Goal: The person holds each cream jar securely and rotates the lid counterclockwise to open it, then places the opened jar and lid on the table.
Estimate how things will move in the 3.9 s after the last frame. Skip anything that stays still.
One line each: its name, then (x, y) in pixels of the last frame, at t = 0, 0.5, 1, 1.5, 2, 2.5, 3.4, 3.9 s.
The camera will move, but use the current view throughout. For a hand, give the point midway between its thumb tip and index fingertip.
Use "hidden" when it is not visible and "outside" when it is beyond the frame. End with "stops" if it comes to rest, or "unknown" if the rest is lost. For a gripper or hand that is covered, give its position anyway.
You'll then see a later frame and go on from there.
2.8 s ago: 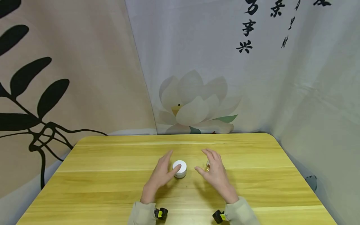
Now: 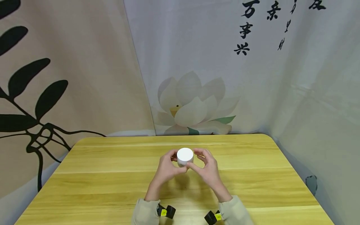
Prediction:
frosted white cream jar: (184, 162) (190, 161) (194, 161) (196, 162) stops
white jar lid: (185, 155) (191, 153) (196, 153) (198, 154) (198, 155) stops
left hand: (182, 160) (187, 158) (192, 158) (194, 158) (193, 160) stops
right hand: (186, 157) (189, 155) (191, 154) stops

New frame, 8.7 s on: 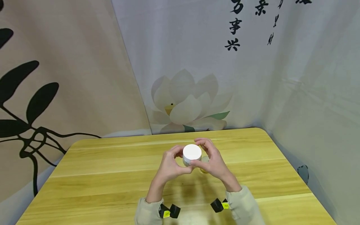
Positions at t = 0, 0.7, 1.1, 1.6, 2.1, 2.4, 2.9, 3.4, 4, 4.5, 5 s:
frosted white cream jar: (191, 161) (190, 160) (190, 161) (189, 159) (186, 156) (184, 156) stops
white jar lid: (192, 153) (192, 152) (192, 153) (195, 149) (203, 146) (210, 147) (225, 156) (229, 162) (230, 169) (230, 179) (231, 184)
left hand: (189, 159) (189, 158) (188, 158) (187, 158) (184, 157) (182, 157) stops
right hand: (189, 152) (189, 152) (188, 153) (192, 149) (200, 147) (209, 149) (221, 156) (224, 161) (223, 169) (222, 179) (223, 183)

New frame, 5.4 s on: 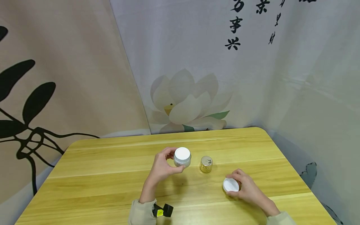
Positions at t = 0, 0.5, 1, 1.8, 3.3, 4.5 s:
frosted white cream jar: (182, 157) (183, 157) (183, 157) (177, 159) (174, 167) (172, 168)
left hand: (179, 159) (179, 159) (179, 158) (173, 160) (170, 169) (176, 160)

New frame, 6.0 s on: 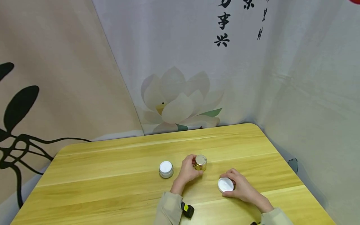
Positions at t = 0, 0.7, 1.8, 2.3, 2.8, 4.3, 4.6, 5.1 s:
gold cream jar: (200, 163) (200, 163) (192, 152) (189, 147) (185, 145) stops
left hand: (197, 165) (197, 165) (188, 154) (185, 150) (182, 148) stops
right hand: (217, 186) (217, 186) (215, 170) (204, 152) (190, 144) (179, 144) (182, 146) (180, 144)

